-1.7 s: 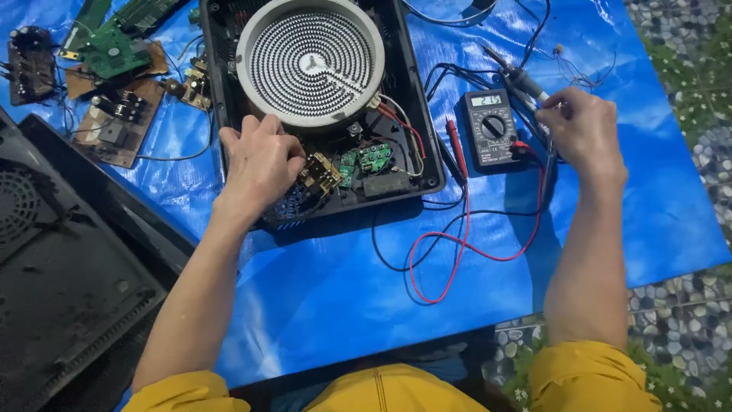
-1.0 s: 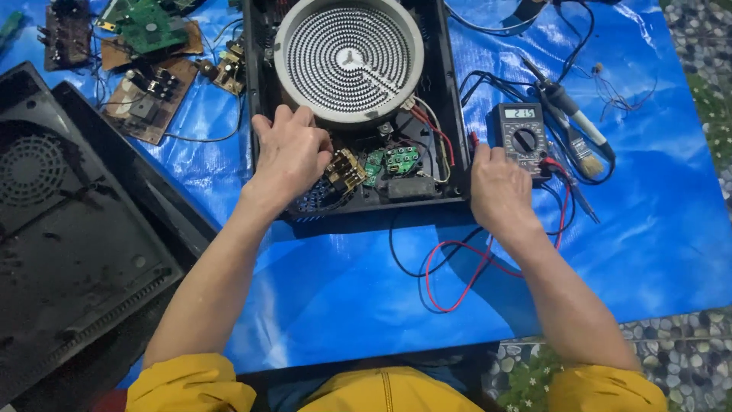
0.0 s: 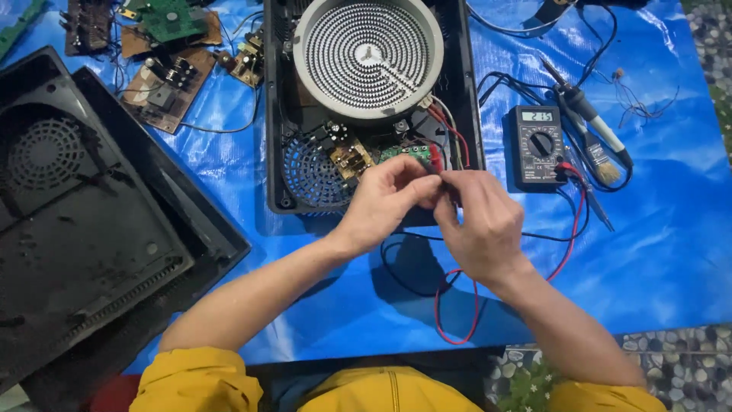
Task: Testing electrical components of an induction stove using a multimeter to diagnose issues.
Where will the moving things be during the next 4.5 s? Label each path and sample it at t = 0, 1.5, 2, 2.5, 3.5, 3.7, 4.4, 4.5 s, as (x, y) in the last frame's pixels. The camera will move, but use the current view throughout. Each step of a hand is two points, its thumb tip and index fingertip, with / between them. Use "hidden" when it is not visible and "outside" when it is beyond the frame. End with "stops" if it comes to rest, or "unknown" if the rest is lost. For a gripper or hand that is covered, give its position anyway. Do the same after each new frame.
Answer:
red multimeter probe: (438, 166) (431, 194) (463, 163) (453, 159) (439, 173) stops
black multimeter probe: hidden (410, 166) (370, 165) (365, 163) (370, 169) stops
left hand: (437, 178)/(433, 178) (420, 177)/(424, 158) (377, 171)/(380, 155) (382, 161)/(381, 153) stops
right hand: (445, 186)/(441, 173) (420, 183)/(418, 164) (443, 160)/(437, 158) (450, 153)/(445, 154) (428, 170)/(426, 166) stops

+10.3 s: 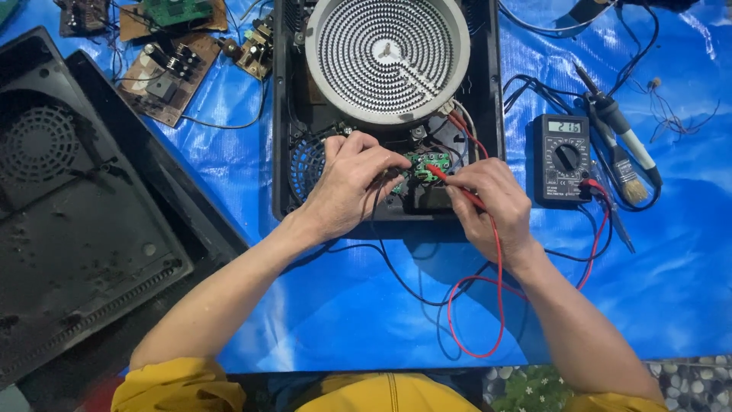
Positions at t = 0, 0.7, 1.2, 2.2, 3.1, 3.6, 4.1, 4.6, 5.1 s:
red multimeter probe: (459, 188) (456, 193) (437, 201) (438, 202) (439, 193) (437, 191) (459, 191) (455, 187) (439, 194)
black multimeter probe: (389, 174) (368, 170) stops
left hand: (402, 176)/(406, 167) (389, 164)/(385, 166) (388, 163)/(385, 165) (388, 163)/(385, 164) (390, 165)/(389, 164) (389, 166)/(388, 165) stops
right hand: (448, 184)/(445, 182) (446, 189)/(442, 186) (427, 203)/(424, 200) (425, 202)/(423, 198) (432, 197)/(428, 188) (432, 196)/(426, 187) (452, 197)/(450, 189) (448, 188)/(443, 183) (435, 196)/(429, 190)

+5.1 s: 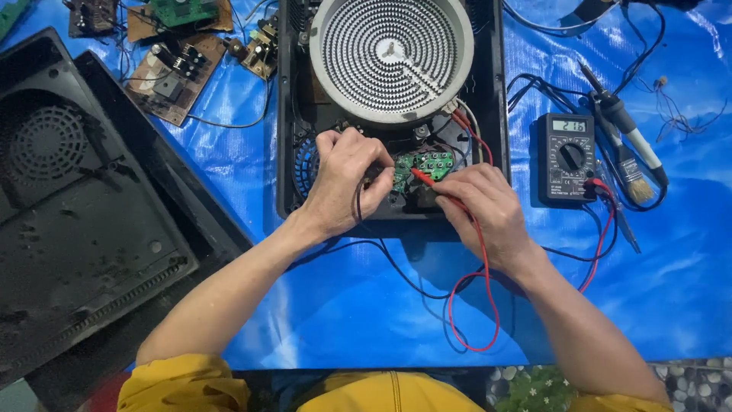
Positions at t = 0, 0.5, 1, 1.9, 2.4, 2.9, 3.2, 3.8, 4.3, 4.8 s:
red multimeter probe: (443, 192) (446, 193) (449, 192) (478, 176) (479, 173) (477, 169) (475, 177) (466, 179) stops
left hand: (394, 168)/(391, 169) (392, 167)/(389, 167) (394, 168)/(391, 168) (400, 168)/(396, 168) (398, 167)/(397, 163) (398, 170)/(398, 162) (401, 169)/(400, 161) stops
right hand: (438, 195)/(433, 188) (442, 194)/(438, 191) (444, 192)/(439, 191) (472, 175)/(465, 170) (473, 169)/(468, 165) (468, 169)/(467, 161) (464, 172)/(461, 170) (455, 178)/(454, 174) stops

